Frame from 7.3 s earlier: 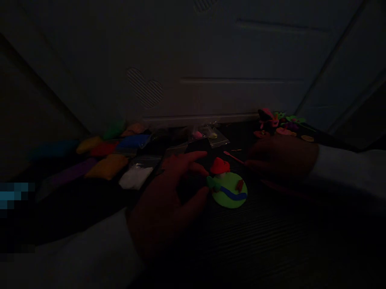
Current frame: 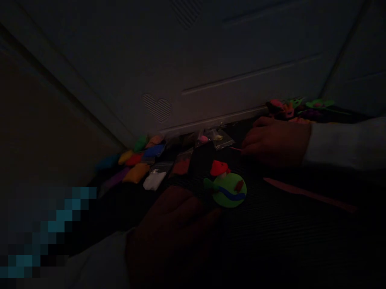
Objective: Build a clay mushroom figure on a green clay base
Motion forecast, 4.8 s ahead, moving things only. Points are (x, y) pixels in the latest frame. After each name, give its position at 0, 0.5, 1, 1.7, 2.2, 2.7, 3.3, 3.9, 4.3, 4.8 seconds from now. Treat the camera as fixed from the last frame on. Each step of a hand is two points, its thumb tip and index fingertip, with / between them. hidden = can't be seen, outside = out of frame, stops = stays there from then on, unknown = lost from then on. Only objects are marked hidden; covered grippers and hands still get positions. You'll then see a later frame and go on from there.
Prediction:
clear bag of dark brown clay: (188, 140) (188, 140) (188, 140) (188, 140) (188, 140) (190, 139) (189, 139) (187, 134) (185, 129) (184, 128)
left hand: (208, 228)/(223, 215) (213, 230)/(224, 204) (208, 223)/(218, 201) (207, 219)/(217, 203) (167, 158)/(165, 150) (193, 141)/(193, 135) (190, 143)/(190, 138) (187, 141)/(186, 137) (186, 135)/(185, 132) (185, 134)/(184, 131)
right hand: (254, 157)/(241, 158) (251, 173)/(239, 165) (252, 157)/(249, 154) (260, 151)/(263, 148) (256, 152)/(257, 145) unknown

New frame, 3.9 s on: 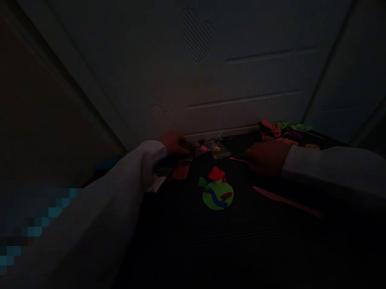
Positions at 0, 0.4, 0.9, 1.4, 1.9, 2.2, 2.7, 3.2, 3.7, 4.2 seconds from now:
clear bag of dark brown clay: (188, 144) (187, 139) (186, 138) (185, 138) (185, 138) (189, 132) (203, 126) (204, 132) (208, 122) (209, 127)
right hand: (249, 164)/(252, 157) (247, 191)/(254, 185) (238, 203)/(247, 192) (236, 204)/(244, 193) (231, 205)/(240, 194) (233, 180)/(241, 177) (215, 121)/(215, 123) (213, 126)/(215, 130) (215, 121)/(220, 122) (215, 130)/(218, 129)

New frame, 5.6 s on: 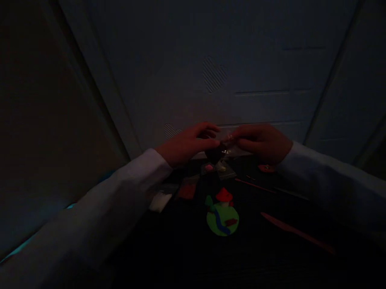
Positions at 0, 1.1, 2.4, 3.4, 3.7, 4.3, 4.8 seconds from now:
clear bag of dark brown clay: (221, 149) (221, 148) (212, 155) (201, 153) (205, 153) (207, 158) (215, 160)
left hand: (219, 145)/(221, 137) (224, 154)/(227, 157) (214, 159)/(216, 161) (201, 156)/(204, 158) (204, 156)/(206, 159) (205, 159)/(207, 161) (212, 164)/(213, 164)
right hand: (234, 144)/(224, 145) (230, 151)/(228, 148) (230, 151)/(230, 146) (230, 145)/(228, 148) (228, 160)/(232, 162) (237, 168)/(238, 169) (229, 161)/(225, 155)

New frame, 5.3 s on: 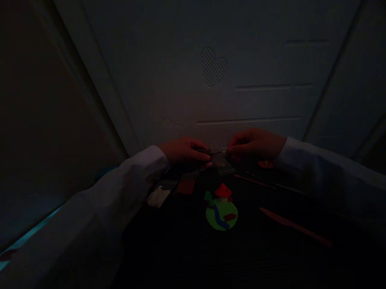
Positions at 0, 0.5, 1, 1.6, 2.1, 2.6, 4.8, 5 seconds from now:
left hand: (212, 160)/(213, 161) (210, 160)/(212, 160) (209, 159)/(210, 159) (207, 157)/(210, 159) (208, 157)/(210, 158) (209, 158)/(210, 159) (214, 150)/(218, 153) (215, 152)/(218, 154)
right hand: (227, 151)/(229, 154) (230, 150)/(226, 155) (232, 150)/(229, 150) (231, 141)/(229, 150) (231, 136)/(229, 147) (230, 142)/(228, 150) (221, 148)/(221, 153) (222, 153)/(222, 159)

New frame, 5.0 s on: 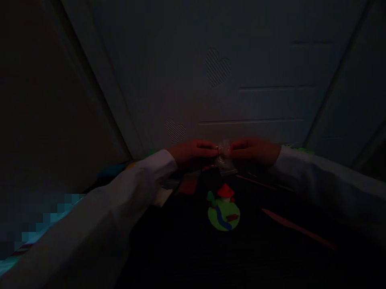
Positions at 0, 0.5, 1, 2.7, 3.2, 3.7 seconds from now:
clear bag of dark brown clay: (220, 153) (225, 154) (224, 151) (218, 141) (197, 161) (194, 164)
left hand: (218, 152)/(220, 154) (222, 153)/(224, 154) (225, 153)/(224, 152) (216, 141)/(215, 140) (194, 158)/(192, 155) (196, 127)/(190, 129)
right hand: (225, 153)/(224, 159) (224, 157)/(222, 160) (227, 142)/(229, 143) (230, 141)/(230, 142) unknown

